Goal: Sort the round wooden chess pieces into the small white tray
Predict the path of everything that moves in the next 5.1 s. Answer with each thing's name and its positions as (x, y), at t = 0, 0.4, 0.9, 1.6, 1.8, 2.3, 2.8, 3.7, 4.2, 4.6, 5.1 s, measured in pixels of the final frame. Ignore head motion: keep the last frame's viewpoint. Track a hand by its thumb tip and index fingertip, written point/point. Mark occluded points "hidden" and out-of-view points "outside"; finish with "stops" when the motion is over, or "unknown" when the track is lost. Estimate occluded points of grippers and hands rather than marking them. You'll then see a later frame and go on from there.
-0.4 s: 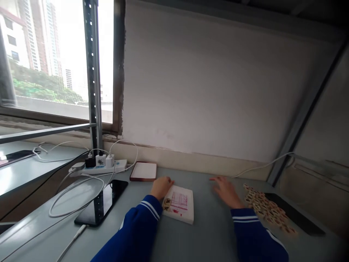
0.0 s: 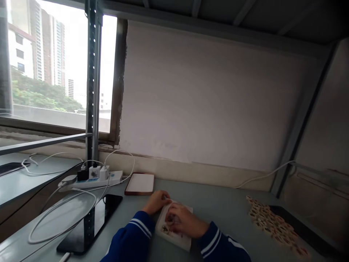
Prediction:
folded paper chessboard with pink print: (178, 232) (178, 232) (178, 232) (178, 232) (178, 232) (178, 232) (181, 211) (217, 207) (220, 216) (181, 214) (179, 213)
round wooden chess piece: (168, 222) (205, 189) (246, 203) hidden hidden hidden hidden hidden hidden hidden hidden
round wooden chess piece: (165, 229) (165, 229) (165, 229) (171, 226) (195, 200) (248, 207) hidden hidden hidden hidden hidden
left hand: (171, 201)/(169, 202) (173, 201)/(170, 202) (174, 200)/(170, 202) (175, 200)/(170, 202) (174, 199)/(170, 201) (173, 198)/(170, 200) (172, 199)/(171, 198) (168, 189)/(167, 190) (168, 186)/(170, 189) (182, 196)/(179, 196) (175, 205)/(177, 196)
right hand: (169, 234)/(164, 224) (205, 193)/(202, 189) (246, 201)/(244, 200) (172, 233)/(168, 226) (197, 203)/(193, 196) (252, 212)/(248, 214) (182, 213)/(179, 204) (220, 209)/(219, 198) (220, 216)/(221, 212) (181, 209)/(181, 205) (181, 212)/(180, 201)

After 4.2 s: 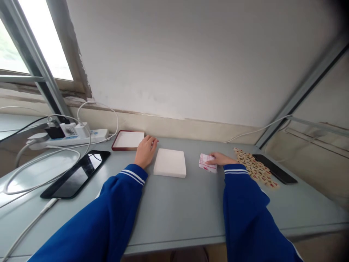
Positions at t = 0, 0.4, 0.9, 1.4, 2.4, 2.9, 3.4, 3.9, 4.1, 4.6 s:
folded paper chessboard with pink print: (208, 163) (169, 163) (168, 162) (168, 166) (171, 167) stops
round wooden chess piece: hidden hidden hidden hidden (241, 168) (178, 160) (165, 156) stops
round wooden chess piece: hidden hidden hidden hidden hidden hidden hidden (232, 161) (202, 144) (171, 157)
left hand: (157, 140)/(159, 143) (171, 149)/(169, 149) (166, 157)/(168, 149) (168, 157)/(166, 157) (160, 151)/(161, 152) (164, 151)/(165, 154) (165, 159)/(165, 154) (165, 158)/(165, 155) (165, 160)/(166, 154) (167, 161)/(167, 154)
right hand: (207, 163)/(208, 160) (171, 160)/(171, 157) (171, 162)/(170, 153) (170, 162)/(171, 158) (240, 168)/(239, 167) (181, 161)/(179, 154) (210, 151)/(208, 147) (231, 160)/(232, 163) (203, 148)/(203, 146) (174, 159)/(173, 154)

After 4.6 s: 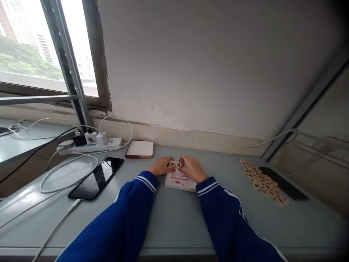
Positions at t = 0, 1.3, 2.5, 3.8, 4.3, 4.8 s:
left hand: (174, 169)/(174, 163) (175, 167)/(174, 164) (174, 168)/(174, 162) (173, 168)/(173, 163) (168, 158)/(171, 161) (168, 159)/(170, 162)

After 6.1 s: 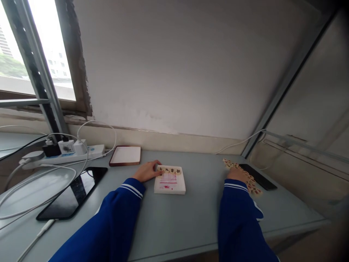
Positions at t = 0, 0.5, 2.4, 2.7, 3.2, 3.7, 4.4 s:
round wooden chess piece: hidden hidden hidden (209, 172) (171, 175) stops

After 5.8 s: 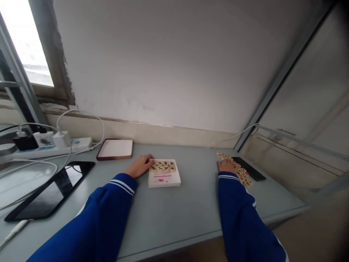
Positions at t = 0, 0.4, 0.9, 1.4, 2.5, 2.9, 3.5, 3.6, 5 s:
round wooden chess piece: (219, 163) (203, 160) (152, 174) stops
round wooden chess piece: hidden hidden hidden hidden (209, 162) (211, 163) (160, 174) stops
right hand: (220, 160)/(222, 157) (203, 161)/(202, 159) (154, 180)/(151, 173) (173, 160)/(173, 159) (209, 163)/(209, 162) (209, 163)/(210, 163) (159, 179)/(155, 172) (160, 178)/(156, 172) (216, 160)/(218, 158)

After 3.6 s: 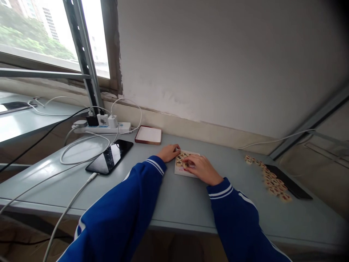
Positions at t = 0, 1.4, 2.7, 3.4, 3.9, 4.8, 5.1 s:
round wooden chess piece: hidden (244, 163) (192, 166) stops
round wooden chess piece: hidden hidden hidden hidden (247, 164) (198, 165) (199, 166)
left hand: (181, 151)/(180, 151) (181, 150)/(180, 151) (181, 150)/(180, 151) (181, 149)/(180, 150) (181, 149)/(181, 151) (184, 156)/(180, 148) (182, 166)/(182, 149)
right hand: (186, 168)/(183, 162) (244, 163)/(246, 162) (198, 161)/(196, 161) (252, 163)/(251, 163) (249, 164)/(249, 160) (197, 169)/(196, 165) (197, 167)/(199, 168)

